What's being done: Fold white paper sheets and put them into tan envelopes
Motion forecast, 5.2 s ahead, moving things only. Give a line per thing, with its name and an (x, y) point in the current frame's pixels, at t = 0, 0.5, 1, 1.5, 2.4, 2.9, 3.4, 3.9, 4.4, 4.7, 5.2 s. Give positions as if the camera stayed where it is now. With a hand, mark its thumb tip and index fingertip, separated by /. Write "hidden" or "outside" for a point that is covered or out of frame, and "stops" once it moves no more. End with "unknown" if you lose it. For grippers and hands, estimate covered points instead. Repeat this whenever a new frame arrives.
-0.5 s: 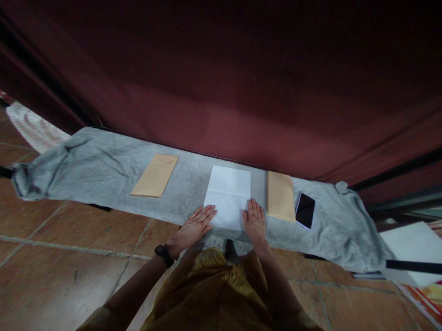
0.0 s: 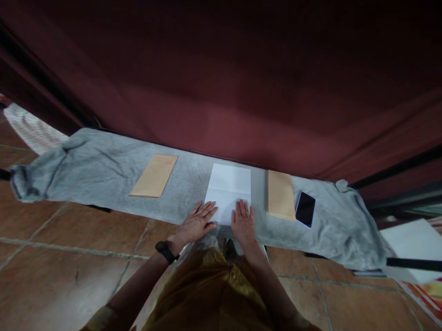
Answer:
left hand: (214, 222)/(219, 210) (227, 218)/(225, 201) (217, 215)/(213, 198) (213, 210)/(210, 194) (217, 200)/(212, 189) (223, 196)/(221, 184) (226, 191)/(224, 181) (217, 187)/(213, 177) (229, 182)/(231, 173) (229, 178)/(230, 170) (225, 174)/(222, 166)
right hand: (234, 213)/(236, 203) (227, 213)/(228, 201) (240, 213)/(245, 202) (243, 212)/(248, 201) (240, 203)/(245, 193) (238, 197)/(243, 188) (231, 191)/(235, 182) (244, 190)/(251, 183) (232, 179)/(232, 172) (231, 175)/(233, 169) (240, 174)/(244, 168)

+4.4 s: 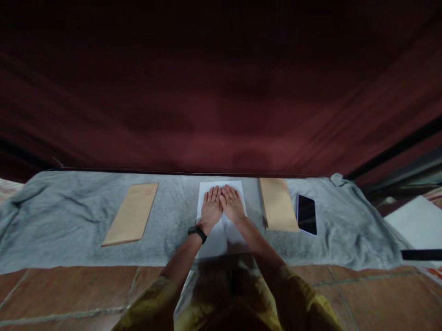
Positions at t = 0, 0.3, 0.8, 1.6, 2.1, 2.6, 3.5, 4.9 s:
left hand: (221, 202)/(221, 190) (219, 196)/(220, 186) (214, 193)/(210, 184) (217, 220)/(217, 207) (209, 228)/(205, 213) (212, 237)/(210, 220) (205, 257)/(212, 243) (197, 235)/(197, 230)
right hand: (223, 197)/(222, 189) (222, 193)/(223, 185) (230, 190)/(235, 182) (223, 216)/(222, 204) (236, 221)/(239, 208) (235, 231)/(237, 217) (249, 236)/(245, 223) (247, 233)/(246, 237)

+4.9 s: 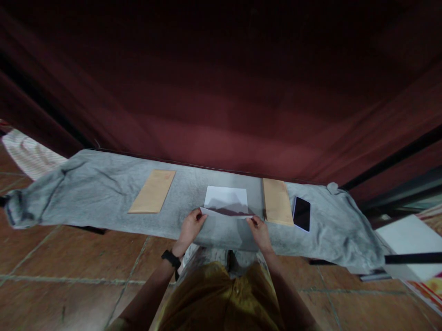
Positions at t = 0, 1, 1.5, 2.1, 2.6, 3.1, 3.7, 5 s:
left hand: (205, 215)/(206, 212) (206, 212)/(204, 204) (220, 216)/(224, 206) (220, 222)/(227, 209) (218, 220)/(215, 206) (216, 217)/(210, 204) (234, 209)/(231, 197) (221, 203)/(217, 193)
right hand: (249, 218)/(247, 223) (248, 212)/(249, 208) (247, 212)/(248, 209) (222, 218)/(223, 208) (232, 218)/(235, 207) (238, 219)/(243, 208) (238, 219)/(242, 208) (228, 201)/(231, 193)

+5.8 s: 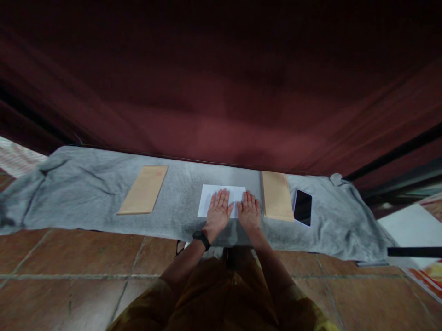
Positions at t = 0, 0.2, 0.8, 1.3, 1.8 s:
left hand: (231, 206)/(228, 193) (240, 210)/(239, 199) (226, 200)/(223, 189) (215, 200)/(209, 189) (227, 225)/(228, 211)

